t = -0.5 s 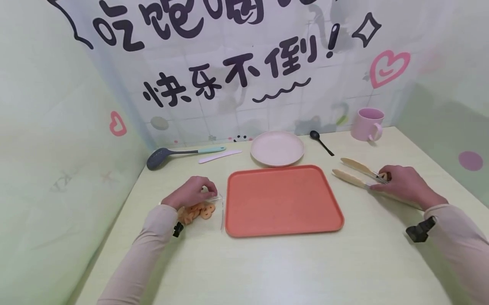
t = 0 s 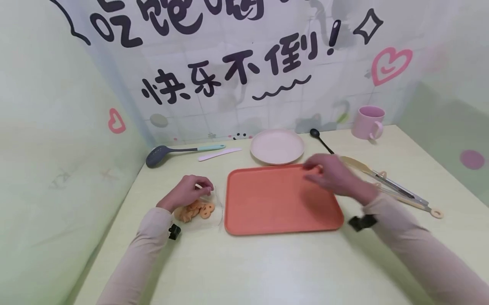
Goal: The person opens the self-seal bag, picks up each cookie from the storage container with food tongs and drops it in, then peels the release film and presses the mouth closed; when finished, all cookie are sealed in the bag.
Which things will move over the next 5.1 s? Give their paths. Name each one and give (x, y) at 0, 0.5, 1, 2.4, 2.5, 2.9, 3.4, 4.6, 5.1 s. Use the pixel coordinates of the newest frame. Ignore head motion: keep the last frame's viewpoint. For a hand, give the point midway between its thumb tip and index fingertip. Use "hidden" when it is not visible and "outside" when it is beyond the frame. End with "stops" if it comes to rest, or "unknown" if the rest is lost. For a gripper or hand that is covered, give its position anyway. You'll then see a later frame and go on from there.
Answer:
clear self-seal bag of cookies: (199, 208) (198, 210) (200, 209) (196, 209) (196, 210) (197, 211) (200, 212) (197, 201) (190, 204)
thin release film strip: hidden hidden hidden hidden hidden hidden hidden (275, 174) (363, 190)
left hand: (213, 191) (212, 191) (213, 191) (201, 191) (203, 190) (211, 190) (214, 190) (178, 171) (176, 174)
right hand: (304, 176) (217, 192) (214, 193) (223, 186) (217, 192) (212, 191) (213, 190) (301, 165) (386, 194)

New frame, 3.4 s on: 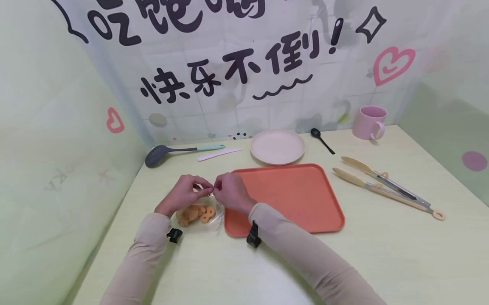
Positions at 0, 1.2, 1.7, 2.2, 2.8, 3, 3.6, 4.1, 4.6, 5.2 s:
clear self-seal bag of cookies: (199, 213) (196, 202) (189, 205) (190, 205) (195, 195) (210, 190) (266, 175) (261, 177) (254, 182) (237, 183)
thin release film strip: hidden (275, 176) (366, 192) (365, 200) stops
left hand: (213, 191) (177, 171) (175, 174) (175, 174) (183, 162) (191, 152) (225, 143) (230, 152) (230, 163) (231, 158)
right hand: (213, 191) (302, 166) (388, 196) (381, 193) (229, 183) (230, 172) (273, 145) (282, 151) (282, 160) (271, 166)

